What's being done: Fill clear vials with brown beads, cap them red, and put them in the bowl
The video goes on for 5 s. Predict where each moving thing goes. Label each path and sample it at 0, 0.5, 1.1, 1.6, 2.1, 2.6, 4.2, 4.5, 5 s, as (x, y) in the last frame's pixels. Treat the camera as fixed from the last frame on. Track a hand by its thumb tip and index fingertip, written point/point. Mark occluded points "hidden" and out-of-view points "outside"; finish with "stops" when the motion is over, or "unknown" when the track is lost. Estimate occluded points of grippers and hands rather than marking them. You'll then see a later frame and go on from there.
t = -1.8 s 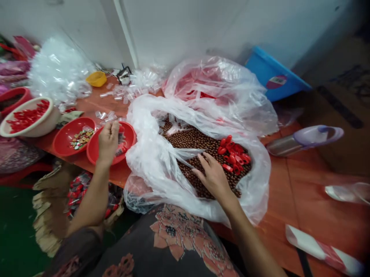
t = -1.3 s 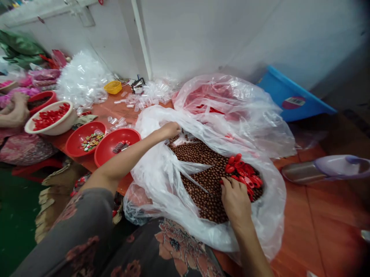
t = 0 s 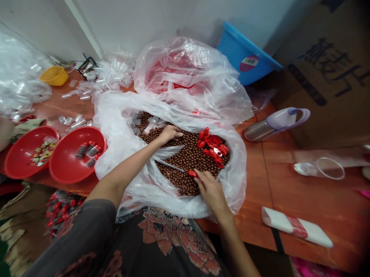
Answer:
clear plastic vial: (178, 132) (175, 140) (167, 170) (165, 172) (166, 176) (166, 180) (164, 184) (147, 181) (145, 185)
red vial cap: (193, 173) (191, 165) (171, 165) (169, 169) (171, 168) (172, 175) (163, 173) (145, 172) (145, 175)
left hand: (185, 136)/(181, 136) (177, 145)/(177, 139) (169, 176)/(172, 166) (167, 179)/(171, 170) (166, 183)/(171, 174) (166, 189)/(172, 181) (160, 166)/(167, 164) (141, 164)/(150, 160) (140, 166)/(150, 160)
right hand: (197, 178)/(192, 171) (195, 170)/(192, 161) (174, 169)/(169, 158) (170, 176)/(165, 164) (164, 184)/(171, 166) (169, 187)/(168, 165) (155, 190)/(162, 170) (147, 190)/(150, 166) (136, 192)/(142, 172)

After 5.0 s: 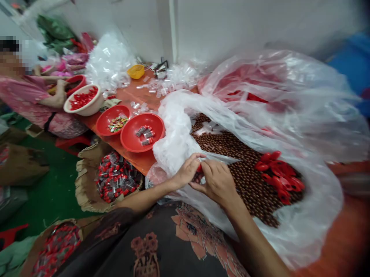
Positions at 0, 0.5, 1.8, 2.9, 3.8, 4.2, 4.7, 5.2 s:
clear plastic vial: hidden hidden (209, 139) (235, 145) (228, 176) (228, 184) (227, 181) (216, 188)
red vial cap: hidden hidden (251, 192) (251, 178) (251, 179) (238, 182) (236, 178) (223, 182)
left hand: (200, 158)/(205, 157) (153, 123)/(151, 130) (211, 141)/(210, 137) (237, 150)/(233, 145) (224, 180)/(226, 174) (224, 187)/(226, 180) (225, 187)/(226, 180) (217, 161)/(228, 179)
right hand: (188, 179)/(196, 164) (209, 175)/(209, 162) (257, 185)/(254, 180) (250, 184)/(249, 179) (258, 175)/(248, 169) (246, 176)/(237, 172) (232, 186)/(234, 169) (209, 193)/(223, 175)

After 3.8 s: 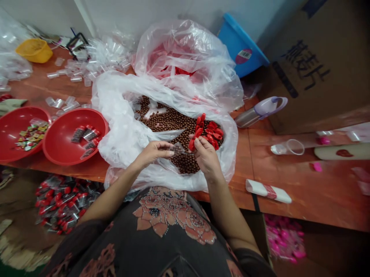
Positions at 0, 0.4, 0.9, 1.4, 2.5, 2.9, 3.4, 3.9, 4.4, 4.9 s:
clear plastic vial: (177, 148) (179, 155) (176, 154) (170, 163) (171, 166) (132, 140) hidden hidden hidden hidden
red vial cap: (192, 144) (185, 150) (181, 148) (174, 155) (170, 156) (134, 134) hidden hidden hidden hidden
clear plastic vial: hidden hidden hidden hidden hidden hidden hidden (155, 105) (169, 123) (177, 120)
left hand: (174, 154)/(176, 148) (176, 159)/(177, 153) (176, 159)/(176, 153) (164, 139)/(177, 151) (170, 148)/(175, 148) (130, 126)/(135, 125) (139, 99)/(141, 100) (156, 109)/(156, 104) (171, 125)/(169, 122) (179, 125)/(177, 120)
right hand: (195, 139)/(189, 136) (187, 143)/(182, 143) (180, 156)/(178, 141) (167, 170)/(171, 150) (163, 173)/(168, 153) (164, 160)/(166, 140) (185, 136)/(185, 128) (194, 128)/(193, 118) (196, 128)/(194, 119) (199, 127)/(197, 117)

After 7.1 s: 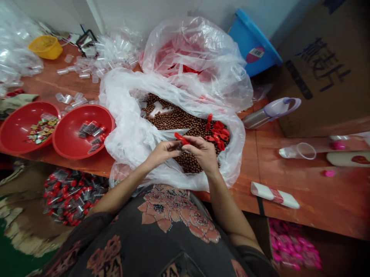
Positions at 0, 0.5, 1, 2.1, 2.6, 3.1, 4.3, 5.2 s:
clear plastic vial: (179, 146) (174, 149) (176, 155) (168, 157) hidden hidden hidden hidden
red vial cap: (183, 140) (177, 143) (175, 146) (169, 148) hidden hidden hidden hidden
clear plastic vial: hidden hidden hidden hidden hidden (144, 102) (181, 120) (184, 138)
left hand: (183, 153)/(187, 145) (183, 155)/(187, 150) (166, 131)/(183, 144) (167, 137)/(172, 135) (113, 85)/(116, 89) (141, 109)/(142, 109) (182, 123)/(179, 120) (182, 141)/(183, 139)
right hand: (183, 146)/(184, 136) (180, 150)/(180, 140) (173, 158)/(175, 143) (166, 162)/(168, 142) (187, 144)/(188, 134) (198, 142)/(198, 132) (210, 138)/(207, 131) (188, 139)/(182, 133)

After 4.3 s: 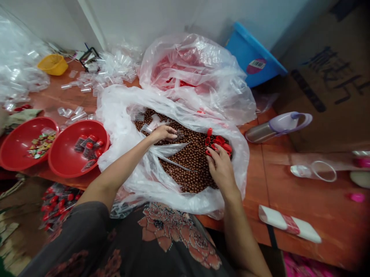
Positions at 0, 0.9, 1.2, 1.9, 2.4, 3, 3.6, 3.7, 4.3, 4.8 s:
clear plastic vial: (178, 135) (179, 158) (179, 159) (175, 162) (176, 169) (176, 174) (177, 178) (170, 182) (170, 178) (161, 178)
red vial cap: hidden (208, 140) (208, 140) (195, 145) (187, 164) (180, 170) (179, 170) (174, 175) (169, 170) (159, 170)
left hand: (180, 139)/(177, 134) (177, 161)/(179, 157) (176, 163)/(177, 159) (173, 167)/(173, 161) (173, 175)/(173, 167) (176, 176)/(176, 168) (176, 178)/(178, 170) (174, 172)/(181, 168) (166, 159)/(178, 159) (160, 160)/(166, 154)
right hand: (209, 156)/(206, 147) (183, 160)/(177, 152) (199, 154)/(196, 154) (192, 150)/(195, 142) (185, 165)/(191, 156) (183, 175)/(183, 166) (168, 188)/(178, 165) (167, 196)/(172, 168) (161, 187)/(169, 163) (154, 186)/(159, 162)

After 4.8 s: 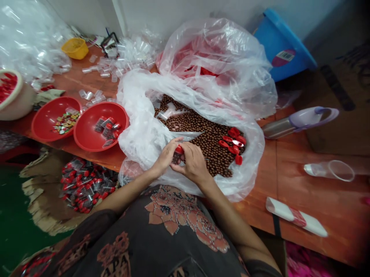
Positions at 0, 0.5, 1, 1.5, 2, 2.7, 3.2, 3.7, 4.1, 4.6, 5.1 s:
clear plastic vial: (178, 158) (100, 129) hidden hidden hidden hidden hidden hidden hidden hidden hidden
clear plastic vial: hidden hidden hidden hidden (173, 125) (194, 124) (198, 125) (190, 142) (192, 142) (198, 150) (198, 152)
red vial cap: hidden hidden hidden hidden (227, 144) (227, 142) (221, 144) (220, 145) (208, 141) (205, 142) (205, 144)
left hand: (179, 141)/(184, 138) (91, 108)/(107, 117) (105, 120)/(108, 124) (168, 115)/(165, 115) (175, 127)/(176, 123) (197, 127)/(198, 126) (199, 126)/(197, 122) (190, 142)/(190, 137) (191, 146)/(192, 139) (195, 154)/(198, 146) (195, 156)/(199, 149)
right hand: (171, 165)/(178, 143) (182, 159)/(180, 148) (182, 163)/(179, 153) (195, 153)/(194, 156) (230, 148)/(223, 154) (234, 148)/(228, 145) (220, 145)/(219, 140) (224, 144)/(228, 140) (214, 146)/(214, 139) (210, 144)/(206, 139) (210, 146)/(210, 141)

